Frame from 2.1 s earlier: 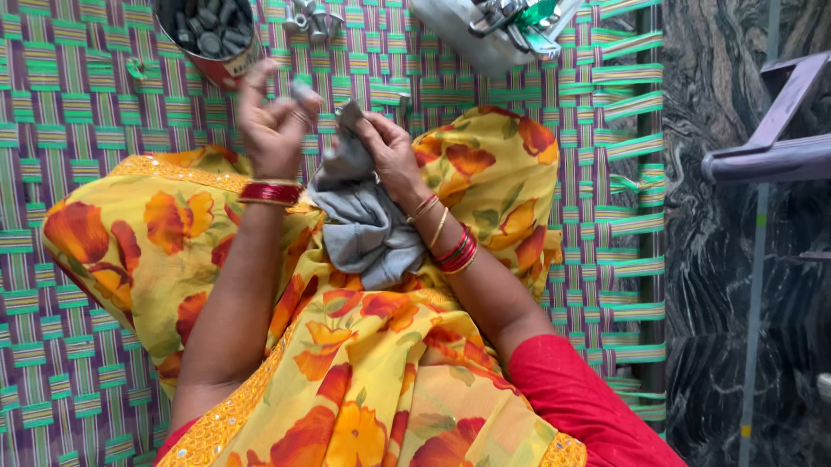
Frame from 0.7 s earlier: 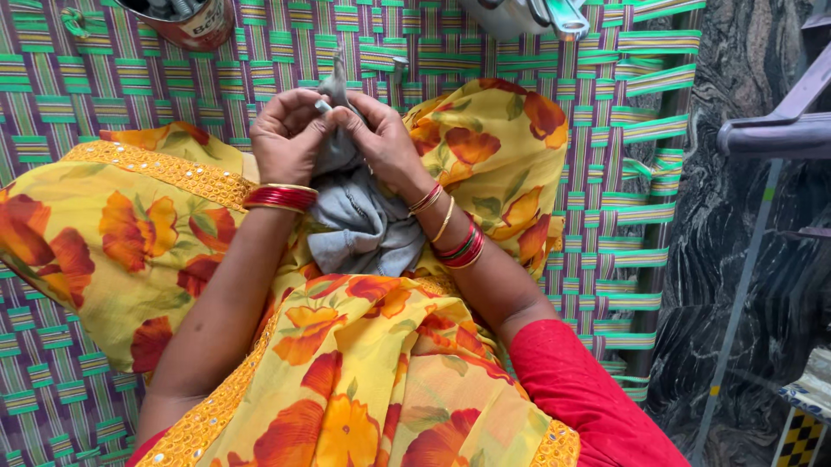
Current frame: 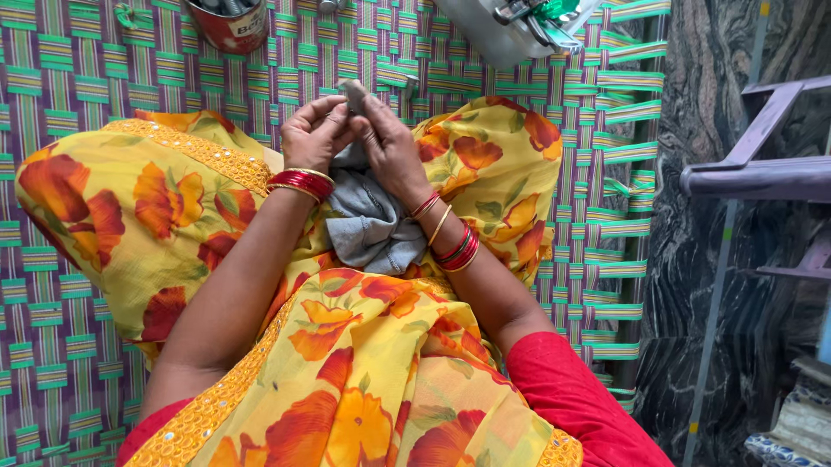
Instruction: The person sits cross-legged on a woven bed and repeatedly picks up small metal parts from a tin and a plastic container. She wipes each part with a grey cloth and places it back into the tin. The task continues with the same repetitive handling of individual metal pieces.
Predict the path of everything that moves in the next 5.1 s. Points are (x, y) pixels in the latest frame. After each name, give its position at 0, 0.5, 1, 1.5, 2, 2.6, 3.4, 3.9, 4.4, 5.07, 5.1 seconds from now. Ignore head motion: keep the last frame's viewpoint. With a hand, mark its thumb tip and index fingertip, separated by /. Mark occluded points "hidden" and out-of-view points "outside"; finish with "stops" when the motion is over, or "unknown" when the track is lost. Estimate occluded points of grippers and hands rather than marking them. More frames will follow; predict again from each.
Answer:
grey cloth: (367, 214) (372, 195) (373, 205) (379, 205) (370, 202) (369, 204) (371, 214) (363, 207) (383, 234) (368, 207) (367, 208)
steel bolt: (343, 99) (351, 108) (345, 97) (361, 87) (349, 97) (340, 119) hidden hidden hidden (336, 125) (336, 116)
left hand: (340, 105)/(341, 97) (353, 112)/(361, 105) (342, 99)/(350, 105) (268, 206)/(252, 181) (338, 130)/(328, 102) (338, 123)/(332, 120) (364, 137)/(363, 138) (578, 459)/(603, 421) (402, 169)/(399, 144) (337, 134)/(346, 128) (338, 133)/(347, 126)
right hand: (357, 119)/(360, 89) (370, 90)/(364, 94) (359, 105)/(355, 86) (370, 92)/(357, 94) (360, 107)/(348, 105) (353, 116)/(339, 103) (361, 109)/(348, 104) (353, 105)/(338, 98) (357, 116)/(349, 96) (345, 131)/(341, 118) (343, 131)/(342, 124)

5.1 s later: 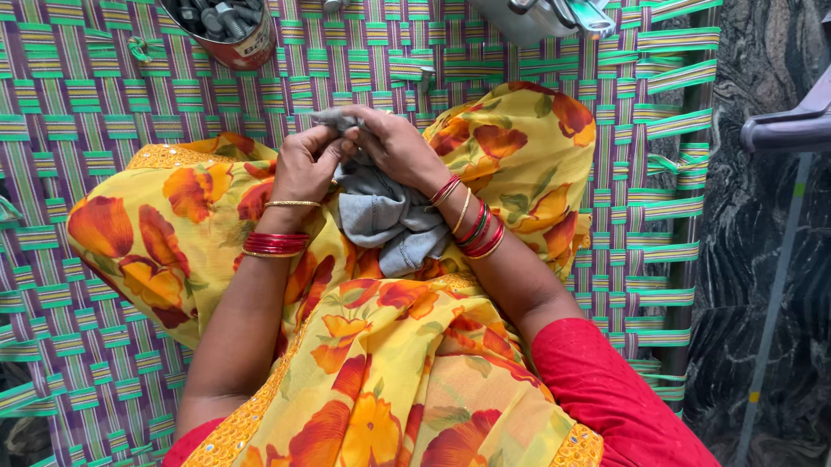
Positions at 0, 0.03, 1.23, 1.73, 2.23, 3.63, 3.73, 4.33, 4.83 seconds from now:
grey cloth: (383, 208) (383, 208) (379, 202) (381, 196) (384, 212) (354, 232) (355, 214) (381, 210) (372, 212)
steel bolt: (343, 130) (342, 120) (342, 111) (330, 101) (352, 128) hidden hidden hidden hidden
steel bolt: (426, 78) (426, 78) (426, 78) (426, 78) (426, 78) (336, 50) (303, 78) (353, 121) (340, 122)
left hand: (346, 138)/(354, 131) (346, 137)/(354, 129) (342, 117)/(334, 105) (326, 109)/(321, 99) (349, 129)/(344, 117) (332, 65)/(327, 57) (301, 88)/(299, 78) (347, 121)/(348, 110) (337, 110)/(337, 118)
right hand: (353, 134)/(348, 121) (352, 133)/(351, 126) (388, 90)/(378, 107) (387, 98)/(382, 79) (360, 114)/(348, 122) (318, 161)/(313, 163) (333, 107)/(325, 111) (352, 119)/(342, 118) (342, 118)/(337, 92)

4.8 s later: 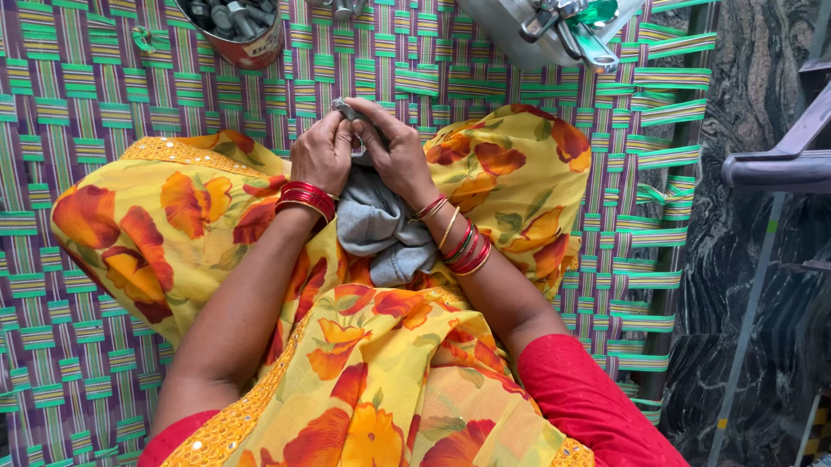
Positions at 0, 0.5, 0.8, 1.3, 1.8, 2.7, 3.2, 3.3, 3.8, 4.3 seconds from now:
steel bolt: (353, 130) (343, 126) (353, 125) (353, 114) (366, 132) outside hidden hidden hidden hidden
steel bolt: hidden hidden hidden hidden hidden hidden hidden hidden (341, 89) (351, 124)
left hand: (350, 116)/(348, 124) (328, 108)/(340, 142) (343, 112)/(355, 147) (357, 125)/(364, 127) (371, 144)/(366, 112) outside (312, 23)/(313, 21) (310, 37)/(312, 39) (337, 95)/(337, 87) (354, 127)/(351, 126)
right hand: (355, 126)/(352, 100) (350, 126)/(350, 102) (371, 104)/(359, 111) (367, 120)/(358, 116) (375, 109)/(367, 120) (330, 161)/(338, 165) (328, 163)/(332, 165) (326, 165)/(335, 166) (384, 94)/(372, 92) (367, 127)/(355, 105)

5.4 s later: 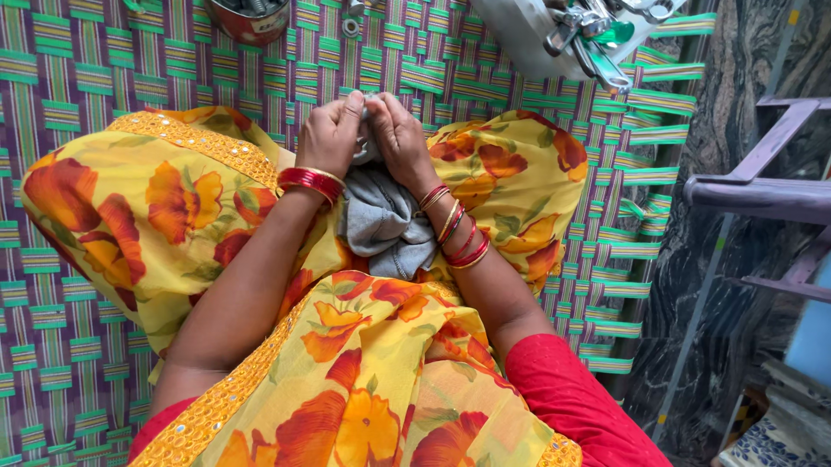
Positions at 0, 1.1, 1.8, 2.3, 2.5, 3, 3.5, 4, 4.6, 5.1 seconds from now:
left hand: (357, 95)/(359, 127) (357, 104)/(354, 121) (368, 112)/(361, 117) (376, 114)/(372, 71) (374, 116)/(377, 87) (364, 104)/(361, 81) (373, 118)/(369, 81) (364, 127)/(365, 62) outside (348, 37)/(338, 11)
right hand: (370, 104)/(364, 103) (368, 103)/(368, 104) (371, 105)/(359, 106) (382, 102)/(364, 109) (378, 105)/(364, 112) (372, 105)/(367, 96) (376, 101)/(379, 81) (367, 105)/(367, 91) (342, 134)/(347, 136) (332, 155)/(342, 150)

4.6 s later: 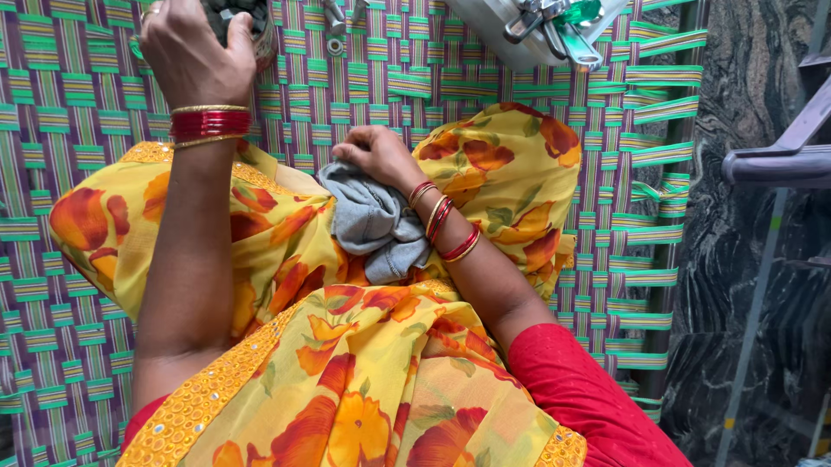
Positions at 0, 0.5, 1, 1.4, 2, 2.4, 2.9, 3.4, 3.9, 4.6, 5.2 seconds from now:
steel nut: (335, 47) (330, 59) (324, 72) (339, 116) (342, 113) (359, 111) (353, 110) (360, 113) (372, 115) (359, 116) (351, 121)
left hand: (235, 19)/(206, 11) (338, 60)/(325, 37) (302, 64)/(330, 66) (328, 111)/(337, 104) (334, 106)/(344, 104) (354, 114)/(358, 102) (350, 113)/(352, 102) (356, 117)/(354, 105) (368, 124)/(371, 108) (353, 124)/(353, 105) (358, 122)/(359, 111)
right hand: (338, 149)/(345, 151) (330, 170)/(340, 165) (340, 128)/(338, 122) (356, 115)/(351, 108) (355, 132)/(348, 116) (365, 114)/(366, 106) (361, 117)/(359, 109) (367, 120)/(364, 116) (374, 115)/(371, 111) (366, 115)/(359, 108) (359, 121)/(356, 113)

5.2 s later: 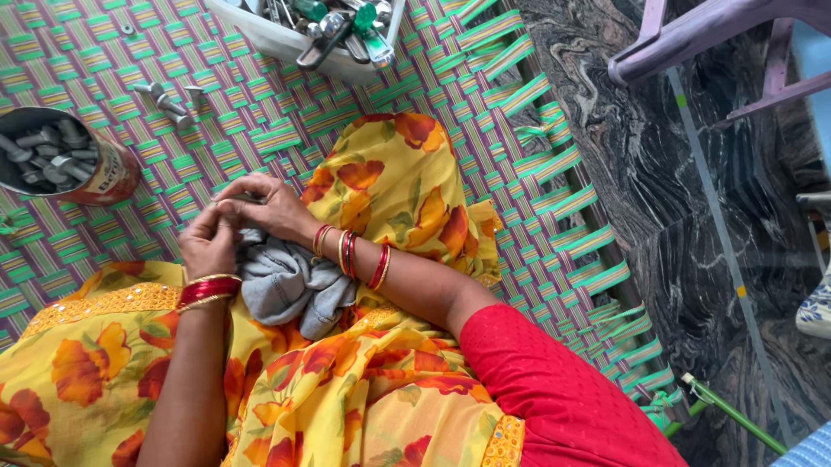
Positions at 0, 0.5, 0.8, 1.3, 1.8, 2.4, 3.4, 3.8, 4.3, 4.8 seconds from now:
steel nut: (218, 208) (221, 195) (224, 191) (223, 195) (227, 192) (224, 210) (247, 197) (238, 199) (225, 201) (232, 199)
left hand: (230, 204)/(229, 194) (224, 202)/(221, 189) (228, 204)/(222, 187) (222, 203)/(218, 187) (229, 201)/(218, 186) (229, 202)/(221, 201) (245, 203)/(240, 202) (241, 208)/(222, 197) (236, 204)/(205, 182) (242, 210)/(217, 188)
right hand: (226, 204)/(221, 198) (233, 197)/(234, 200) (233, 188)/(232, 189) (233, 196)/(230, 189) (236, 190)/(233, 188) (227, 209)/(227, 200) (247, 183)/(250, 188) (243, 186)/(241, 190) (237, 201)/(234, 193) (238, 193)/(237, 191)

